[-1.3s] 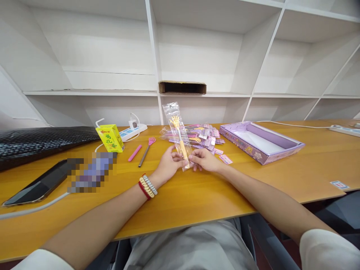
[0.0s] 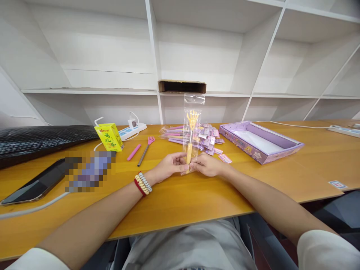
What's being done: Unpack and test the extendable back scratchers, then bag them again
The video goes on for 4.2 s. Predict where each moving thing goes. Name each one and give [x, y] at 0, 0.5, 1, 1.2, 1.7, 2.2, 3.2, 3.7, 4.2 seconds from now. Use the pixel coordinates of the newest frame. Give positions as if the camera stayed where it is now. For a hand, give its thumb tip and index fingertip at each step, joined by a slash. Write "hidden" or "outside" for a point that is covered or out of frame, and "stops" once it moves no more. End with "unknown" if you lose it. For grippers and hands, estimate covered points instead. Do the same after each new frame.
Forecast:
yellow back scratcher in clear bag: [191, 136] [192, 135] [187, 133] [190, 139] [191, 148] stops
pink label card: [225, 158] [225, 158] [225, 158] [225, 159] [224, 158] [223, 157] [223, 131] [221, 133] [221, 134]
left hand: [190, 169]/[191, 161] [189, 162]/[192, 162] [179, 151]/[181, 148] [179, 152]/[182, 148] [180, 158]/[184, 156] [180, 158]/[182, 156] [179, 158]/[183, 156] [177, 156]/[179, 157] [176, 156]/[179, 156]
right hand: [190, 166]/[195, 173] [192, 169]/[196, 170] [216, 151]/[221, 153] [219, 160]/[229, 160] [221, 162]/[227, 162] [221, 160]/[225, 158] [218, 134]/[224, 135] [216, 137]/[221, 134] [218, 133]/[219, 135]

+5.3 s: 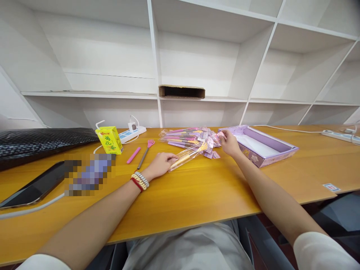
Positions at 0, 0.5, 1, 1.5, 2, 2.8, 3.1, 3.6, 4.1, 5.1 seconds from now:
pink label card: [220, 135] [220, 136] [220, 135] [215, 138] [213, 140] [212, 142] stops
right hand: [220, 135]/[220, 134] [220, 135]/[220, 136] [220, 135]/[220, 137] [213, 140]/[217, 137] [215, 141]/[212, 138] [214, 143]/[214, 141] stops

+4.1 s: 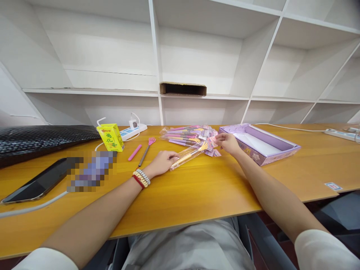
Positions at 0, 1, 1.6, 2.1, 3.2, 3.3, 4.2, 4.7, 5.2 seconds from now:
pink label card: [212, 141] [212, 142] [214, 142] [214, 143] [215, 144] [214, 144] [213, 146] [212, 150] [212, 153]
left hand: [179, 158]/[181, 159] [179, 158]/[181, 159] [179, 158]/[182, 159] [180, 158]/[183, 159] [180, 159]/[183, 159] [180, 158]/[182, 159] [178, 158]/[180, 159] [174, 154]/[175, 155] [170, 151]/[165, 146]
right hand: [214, 142]/[215, 140] [214, 142]/[214, 141] [213, 139]/[215, 141] [214, 139]/[214, 139] [210, 140]/[217, 142] [210, 140]/[216, 141] [212, 145]/[210, 139] [211, 146]/[211, 144] [210, 151]/[208, 148]

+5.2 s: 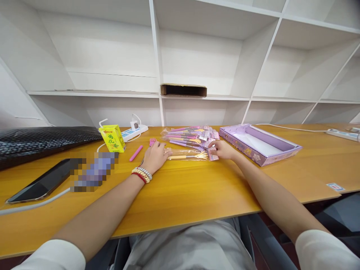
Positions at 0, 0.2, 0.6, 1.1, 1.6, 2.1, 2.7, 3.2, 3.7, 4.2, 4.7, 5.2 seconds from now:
yellow back scratcher in clear bag: [189, 156] [189, 156] [186, 149] [184, 149] [185, 149] [186, 146] [184, 146] stops
pink label card: [213, 154] [212, 153] [207, 150] [205, 150] [204, 151] [203, 150] stops
left hand: [171, 152]/[166, 147] [171, 152]/[167, 149] [170, 151]/[170, 150] [165, 147]/[161, 138] [171, 153]/[168, 145] [178, 150]/[176, 139] [179, 153]/[175, 143] [178, 163]/[176, 155] stops
right hand: [211, 152]/[209, 149] [210, 151]/[208, 147] [206, 147]/[209, 147] [205, 147]/[208, 147] [204, 147]/[208, 147] [203, 147]/[207, 146] [201, 148]/[207, 144] [205, 142]/[209, 144] [221, 143]/[223, 145] [222, 144]/[222, 142] [220, 148]/[220, 147] [219, 149]/[222, 145]

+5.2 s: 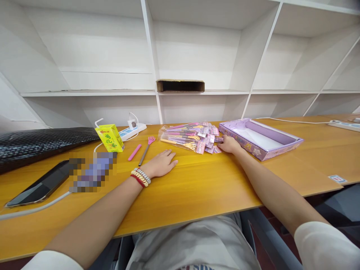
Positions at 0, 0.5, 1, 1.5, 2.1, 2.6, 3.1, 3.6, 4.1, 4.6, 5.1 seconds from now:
pink back scratcher with metal shaft: [146, 151] [146, 151] [148, 146] [148, 147] [155, 158] [157, 164] [167, 169] stops
left hand: [178, 161]/[175, 154] [173, 155]/[170, 153] [152, 153]/[149, 150] [151, 154]/[147, 151] [159, 155]/[153, 158] [159, 155]/[154, 158] [174, 160]/[167, 164] stops
right hand: [218, 145]/[222, 140] [218, 145]/[221, 141] [218, 145]/[221, 141] [218, 145]/[220, 141] [218, 145]/[220, 141] [218, 145]/[220, 141] [224, 145]/[221, 139] [223, 145]/[220, 142] [219, 149]/[221, 149] stops

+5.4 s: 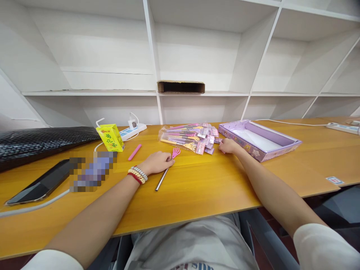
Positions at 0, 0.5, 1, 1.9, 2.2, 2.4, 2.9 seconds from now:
pink label card: [222, 151] [216, 134] [199, 156] stops
left hand: [174, 161]/[167, 164] [174, 161]/[167, 165] [175, 161]/[168, 165] [176, 160]/[168, 165] [174, 155]/[167, 161] [161, 148]/[159, 147] [153, 151]/[146, 150]
right hand: [222, 149]/[222, 151] [215, 136]/[213, 136] [203, 161]/[196, 158] [196, 160]/[199, 160] stops

